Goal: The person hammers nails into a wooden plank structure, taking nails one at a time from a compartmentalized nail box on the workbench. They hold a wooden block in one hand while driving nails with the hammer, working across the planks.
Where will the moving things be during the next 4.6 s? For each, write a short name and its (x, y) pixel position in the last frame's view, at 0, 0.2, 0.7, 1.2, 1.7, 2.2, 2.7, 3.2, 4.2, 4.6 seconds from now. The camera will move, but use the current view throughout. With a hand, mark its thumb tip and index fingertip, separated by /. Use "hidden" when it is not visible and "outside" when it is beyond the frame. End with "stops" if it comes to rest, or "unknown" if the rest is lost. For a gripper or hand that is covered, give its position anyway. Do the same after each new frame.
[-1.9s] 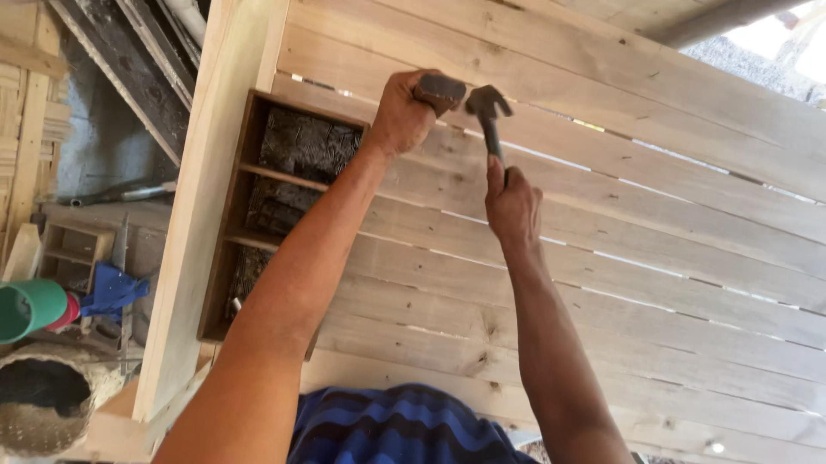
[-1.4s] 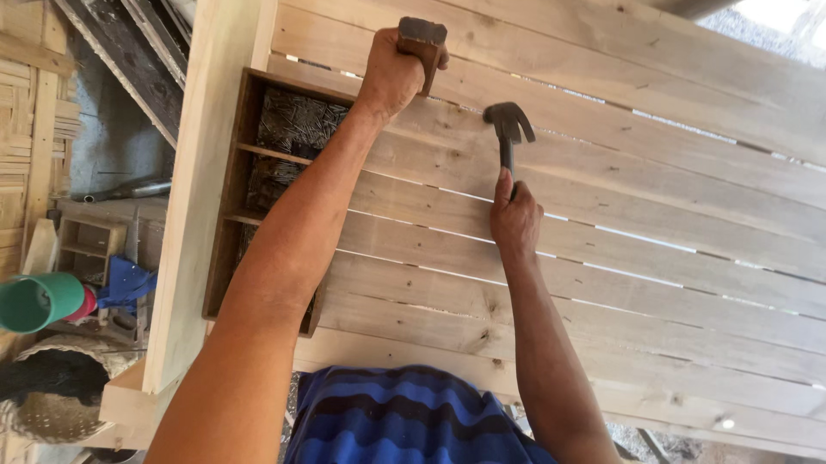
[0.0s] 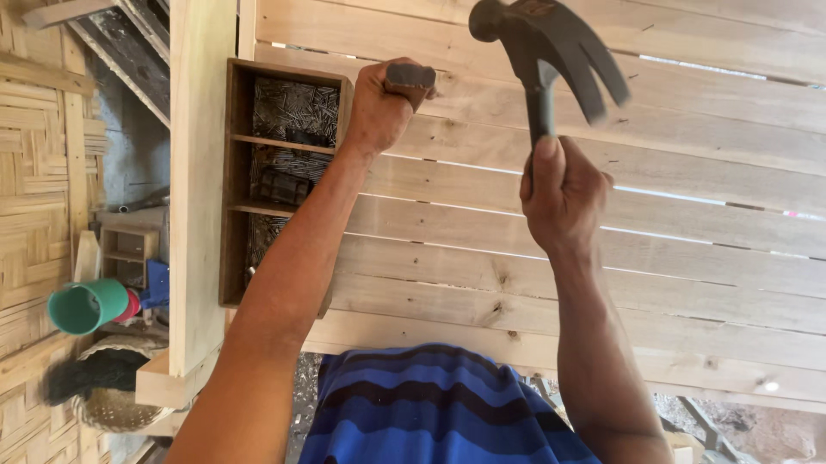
black claw hammer: (542, 93) (564, 100) (513, 83) (495, 97) (506, 92) (512, 77) (458, 163) (486, 148) (475, 184) (538, 177)
dark brown wedge-tipped block: (409, 81) (411, 85) (413, 94) (411, 89) (413, 85) (417, 67) (417, 72) (416, 74) (416, 145) (428, 126)
left hand: (420, 95)/(434, 88) (427, 90)/(436, 87) (428, 97)/(436, 96) (428, 92)/(434, 83) (427, 93)/(435, 88) (423, 81)/(439, 65) (421, 80)/(439, 65) (424, 85)/(437, 66) (427, 147)/(438, 149) (431, 141)/(451, 123)
right hand: (548, 141)/(531, 185) (553, 166)/(541, 197) (521, 138)/(516, 171) (501, 138)/(512, 166) (515, 136)/(510, 179) (526, 142)/(520, 186) (474, 191)/(486, 209) (495, 186)/(503, 207) (479, 210)/(490, 235) (544, 238)/(527, 266)

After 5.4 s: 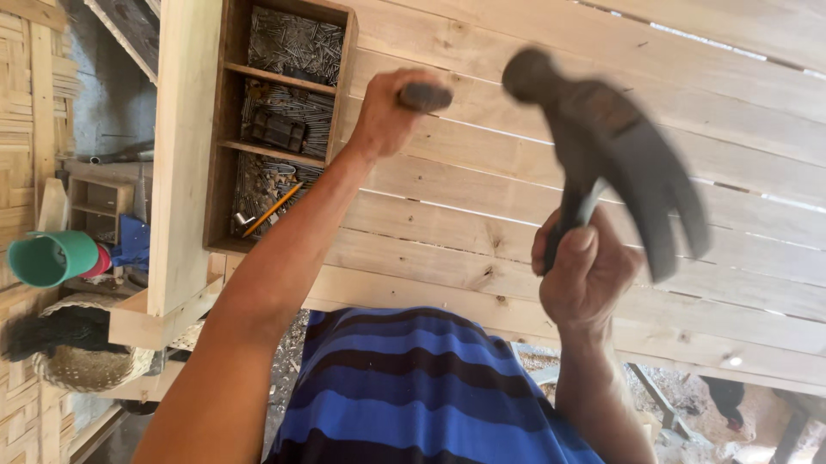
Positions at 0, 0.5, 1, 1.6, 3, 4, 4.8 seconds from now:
black claw hammer: (591, 174) (584, 208) (488, 162) (492, 199) (590, 324) (617, 384) (624, 396)
dark brown wedge-tipped block: (423, 97) (384, 87) (415, 80) (420, 64) (511, 244) (579, 328) (570, 311)
left hand: (430, 99)/(442, 91) (396, 114)/(411, 100) (428, 86)/(441, 79) (420, 83)/(439, 69) (523, 264)/(524, 251) (567, 335)/(587, 343) (564, 322)/(580, 329)
right hand: (580, 227)/(543, 237) (563, 252)/(537, 256) (490, 206)/(485, 214) (484, 235)/(488, 233) (576, 348)/(555, 366) (616, 421)/(585, 427) (621, 433)/(601, 438)

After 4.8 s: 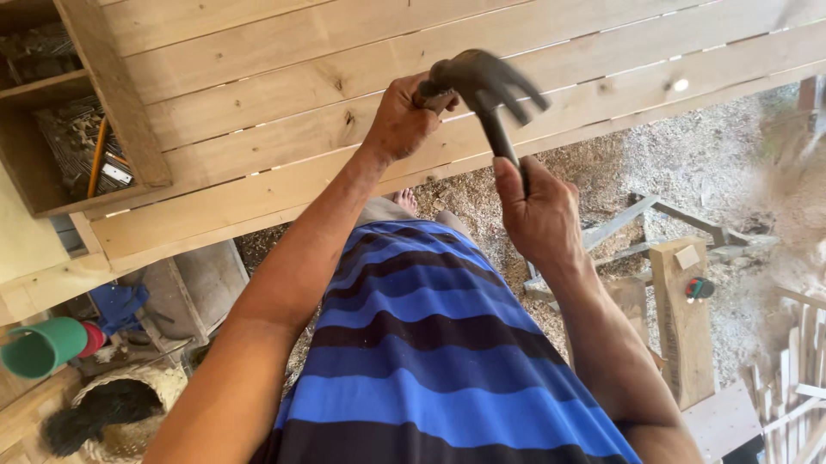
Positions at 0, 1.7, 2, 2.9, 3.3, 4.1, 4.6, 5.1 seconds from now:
black claw hammer: (493, 124) (474, 179) (549, 177) (498, 125) (484, 119) (494, 107) (468, 112) (459, 126)
dark brown wedge-tipped block: (432, 94) (435, 92) (431, 94) (416, 103) (426, 101) (409, 99) (406, 98) (413, 102)
left hand: (437, 113)/(452, 107) (438, 107)/(448, 108) (443, 101)/(451, 105) (429, 113)/(437, 112) (436, 112)/(454, 105) (420, 117)/(428, 110) (419, 113)/(420, 117) (420, 121)/(431, 111)
right hand: (505, 162)/(508, 194) (494, 197)/(495, 229) (528, 215)/(511, 219) (512, 163)/(505, 196) (509, 160)/(506, 197) (508, 133)/(501, 172) (488, 139)/(497, 174) (469, 146)/(482, 178)

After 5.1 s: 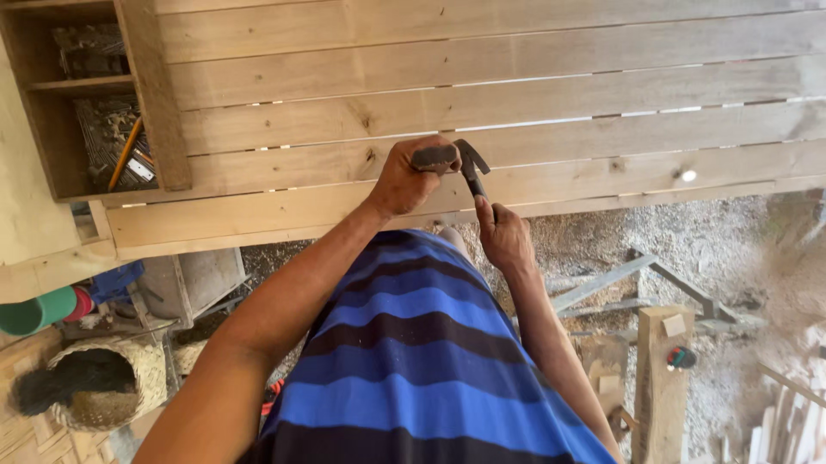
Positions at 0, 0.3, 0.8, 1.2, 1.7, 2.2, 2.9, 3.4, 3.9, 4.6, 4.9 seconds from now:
black claw hammer: (474, 178) (472, 181) (481, 183) (614, 151) (504, 118) (471, 136) (511, 19) outside outside outside outside
dark brown wedge-tipped block: (434, 159) (406, 135) (422, 98) (415, 52) (437, 29) (426, 29) outside outside outside outside outside
left hand: (437, 176)/(449, 171) (427, 153)/(434, 146) (432, 109)/(441, 111) (421, 74)/(441, 62) (438, 49)/(455, 45) (425, 62)/(444, 46) outside outside outside outside outside
right hand: (480, 199)/(487, 228) (481, 201)/(480, 228) (491, 202)/(474, 240) (593, 211)/(562, 208) (518, 161)/(506, 194) (482, 160)/(494, 190) (517, 41)/(509, 93) outside/(489, 26) outside/(486, 11) outside outside

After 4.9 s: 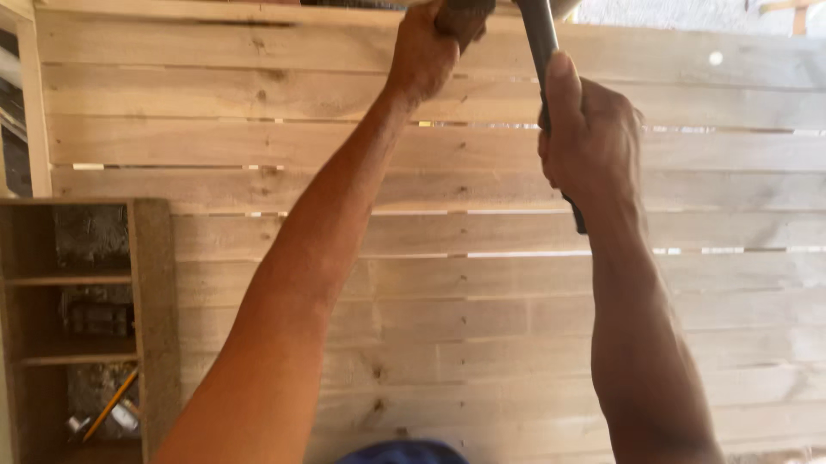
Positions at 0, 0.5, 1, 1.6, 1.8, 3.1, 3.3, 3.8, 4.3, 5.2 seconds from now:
black claw hammer: (542, 39) (484, 68) (502, 40) (509, 98) (504, 103) (517, 102) (495, 129) (505, 175) (604, 164) (503, 176)
dark brown wedge-tipped block: (463, 18) (454, 17) (447, 17) (445, 19) (448, 24) (471, 38) (452, 49) (459, 129) (447, 111) (439, 135)
left hand: (452, 38)/(481, 13) (455, 32)/(474, 17) (459, 24)/(473, 10) (440, 46)/(464, 28) (447, 43)/(467, 26) (470, 34)/(472, 39) (441, 56)/(456, 56) (457, 137)/(478, 126) (455, 123)/(471, 123) (453, 138)/(463, 129)
right hand: (573, 58)/(551, 132) (505, 82)/(507, 134) (524, 67)/(516, 123) (515, 115)/(512, 157) (513, 121)/(502, 167) (515, 140)/(508, 182) (506, 148)/(505, 184) (513, 195)/(507, 230) (592, 212)/(561, 257) (549, 208)/(541, 256)

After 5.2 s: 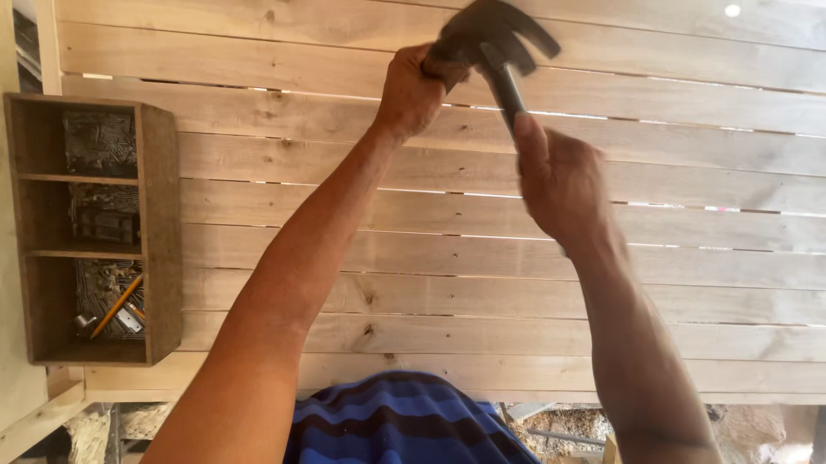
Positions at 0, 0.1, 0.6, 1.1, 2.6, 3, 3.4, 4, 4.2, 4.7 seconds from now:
black claw hammer: (501, 77) (513, 73) (508, 81) (541, 68) (499, 109) (525, 156) (526, 154) (527, 157) (527, 156) (618, 138)
dark brown wedge-tipped block: (445, 66) (444, 65) (443, 67) (442, 70) (433, 67) (388, 66) (364, 51) (482, 66) (461, 52) (463, 47)
left hand: (459, 70)/(470, 61) (462, 66)/(468, 60) (455, 73)/(467, 62) (447, 82)/(465, 65) (433, 80)/(455, 68) (399, 83)/(415, 83) (380, 76)/(381, 35) (469, 86)/(491, 57) (460, 72)/(478, 42) (460, 57)/(478, 45)
right hand: (543, 105)/(533, 170) (543, 115)/(540, 181) (546, 114)/(535, 184) (538, 137)/(536, 186) (511, 132)/(505, 176) (529, 179)/(517, 210) (528, 178)/(518, 212) (530, 180)/(519, 213) (529, 180)/(517, 218) (606, 210)/(564, 226)

